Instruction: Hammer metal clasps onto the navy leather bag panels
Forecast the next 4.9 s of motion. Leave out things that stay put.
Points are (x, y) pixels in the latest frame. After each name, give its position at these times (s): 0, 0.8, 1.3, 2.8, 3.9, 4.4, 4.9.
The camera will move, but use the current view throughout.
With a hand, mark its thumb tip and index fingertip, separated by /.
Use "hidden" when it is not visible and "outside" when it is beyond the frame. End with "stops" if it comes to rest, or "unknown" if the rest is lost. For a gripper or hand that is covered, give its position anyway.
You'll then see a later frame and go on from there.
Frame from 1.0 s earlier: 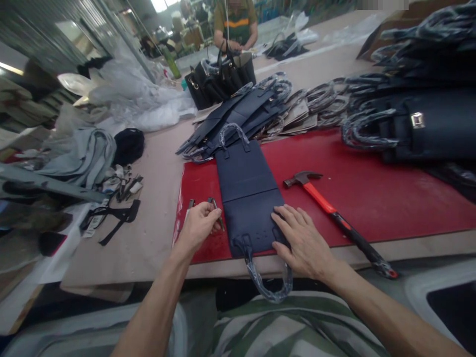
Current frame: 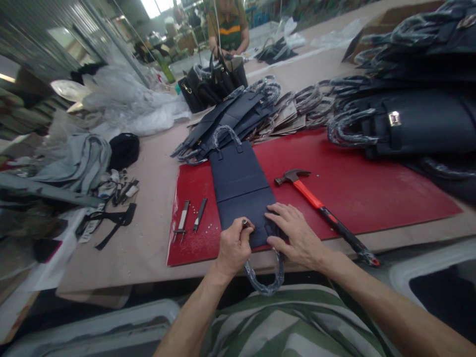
claw hammer with orange and black handle: (323, 210) (348, 187) hidden (314, 212) stops
thin round metal punch: (246, 224) (254, 218) (255, 221) (212, 207) stops
left hand: (220, 230)/(225, 229) (226, 232)/(231, 233) (226, 233)/(231, 232) (179, 212)/(176, 210) (175, 215)/(167, 205) unknown
right hand: (244, 237)/(241, 216) (294, 210)/(303, 229) unknown

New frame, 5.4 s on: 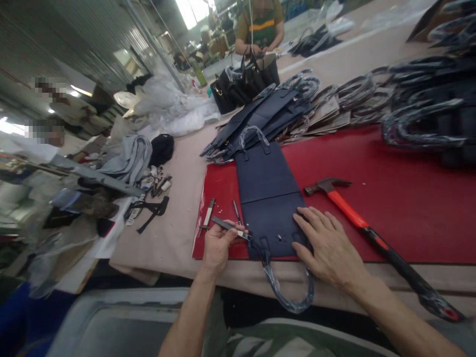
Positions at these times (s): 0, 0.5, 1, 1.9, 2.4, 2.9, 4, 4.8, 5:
claw hammer with orange and black handle: (368, 232) (368, 232) (368, 232) (368, 232) (368, 232) (368, 232) (392, 241) (429, 275) outside
flat dark metal slot punch: (229, 227) (249, 231) (267, 237) (261, 229) (267, 230) (269, 230) (279, 239) (291, 234) (296, 231)
left hand: (210, 232)/(206, 228) (231, 233)/(226, 227) (250, 238)/(245, 234) (244, 230)/(238, 227) (251, 234)/(246, 230) (254, 233)/(250, 231) (259, 242)/(258, 240) (262, 243)/(262, 243) (263, 243)/(262, 243)
right hand: (270, 243)/(268, 220) (269, 246)/(267, 221) (271, 250)/(262, 229) (278, 242)/(273, 237) (275, 244)/(270, 237) (274, 245)/(269, 236) (333, 234)/(332, 224) (352, 272)/(378, 292) (410, 274)/(418, 289)

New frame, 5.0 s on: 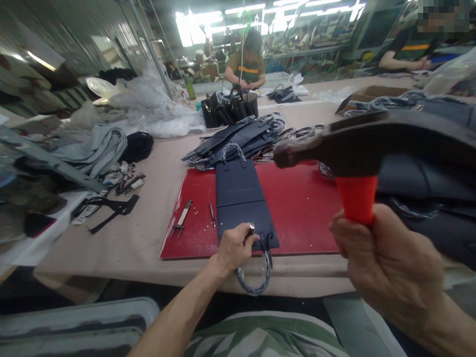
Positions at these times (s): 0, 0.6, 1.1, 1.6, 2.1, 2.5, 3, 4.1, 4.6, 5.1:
claw hammer with orange and black handle: (362, 223) (316, 238) (293, 235) stops
flat dark metal slot punch: (251, 231) (248, 235) (247, 236) (220, 222) (214, 226) (197, 223) (198, 222) (228, 238) (229, 241) (229, 245)
left hand: (227, 239)/(226, 239) (227, 238)/(225, 240) (224, 240)/(227, 238) (203, 224)/(204, 223) (197, 228)/(197, 226) (178, 223)/(178, 223) (180, 222)/(178, 224) (210, 240)/(213, 235) unknown
right hand: (296, 232)/(300, 242) (275, 237)/(283, 248) (237, 238)/(237, 221) (230, 245)/(229, 225) stops

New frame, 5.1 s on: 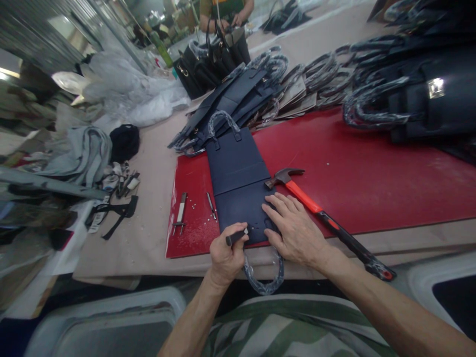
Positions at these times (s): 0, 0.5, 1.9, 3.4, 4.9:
flat dark metal slot punch: (237, 236) (236, 233) (236, 225) (226, 224) (238, 235)
left hand: (215, 238)/(217, 233) (214, 235)/(216, 230) (212, 229)/(215, 225) (208, 222)/(205, 222) (216, 235)/(216, 231)
right hand: (239, 232)/(235, 209) (239, 232)/(235, 209) (287, 216)/(284, 207) stops

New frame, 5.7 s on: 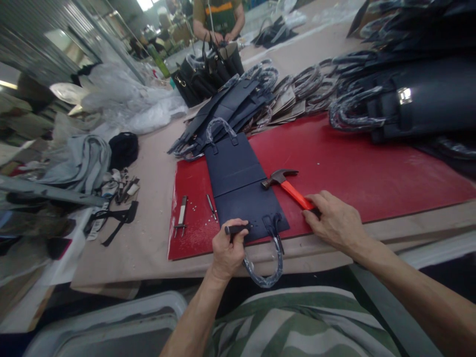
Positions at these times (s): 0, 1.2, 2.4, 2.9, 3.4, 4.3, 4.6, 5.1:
claw hammer with orange and black handle: (315, 210) (314, 211) (315, 212) (315, 211) (313, 211) (326, 222) (338, 204) (313, 236)
flat dark metal slot punch: (237, 229) (237, 223) (228, 226) (233, 232) (238, 234) (245, 227) (245, 218) (246, 222)
left hand: (216, 231)/(216, 226) (216, 228)/(217, 224) (211, 227)/(207, 219) (215, 235)/(213, 229) (219, 234)/(219, 230) (221, 232)/(222, 227) stops
right hand: (280, 211)/(279, 204) (280, 211)/(280, 205) (280, 211)/(280, 205) (280, 212)/(279, 205) (280, 211)/(279, 204) (276, 218)/(280, 217) (279, 217)/(295, 229) (287, 236)/(295, 253)

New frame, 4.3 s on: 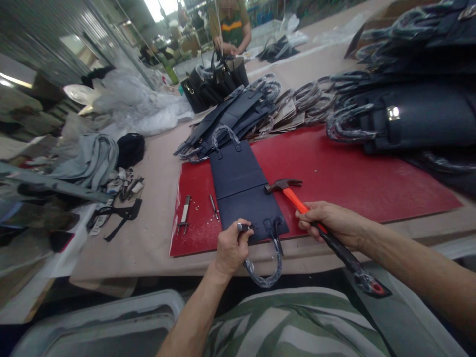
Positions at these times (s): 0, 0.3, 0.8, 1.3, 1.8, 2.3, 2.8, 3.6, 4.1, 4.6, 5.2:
claw hammer with orange and black handle: (318, 225) (325, 205) (302, 230) (314, 214) (305, 206) (301, 205) (302, 207) (302, 208) (302, 209) (312, 219) (328, 215)
flat dark metal slot punch: (244, 228) (244, 220) (245, 223) (246, 224) (241, 224) (233, 223) (244, 229) (246, 231) (246, 230) (253, 226) (257, 220)
left hand: (221, 232)/(223, 228) (222, 231)/(224, 228) (222, 230)/(224, 227) (222, 231)/(223, 227) (218, 228)/(220, 226) (213, 226)/(215, 223) (224, 230)/(227, 226) (226, 231)/(228, 228) (226, 230)/(229, 227) (230, 229)/(232, 226) (229, 230)/(233, 228)
right hand: (273, 220)/(276, 219) (275, 216)/(289, 227) (281, 230)/(287, 245) (269, 220)/(277, 226) (268, 206)/(272, 203) (267, 206)/(270, 203) (267, 206)/(269, 202) (267, 206)/(269, 203) (267, 207)/(269, 203) (268, 215)/(270, 214) (281, 224)/(292, 236)

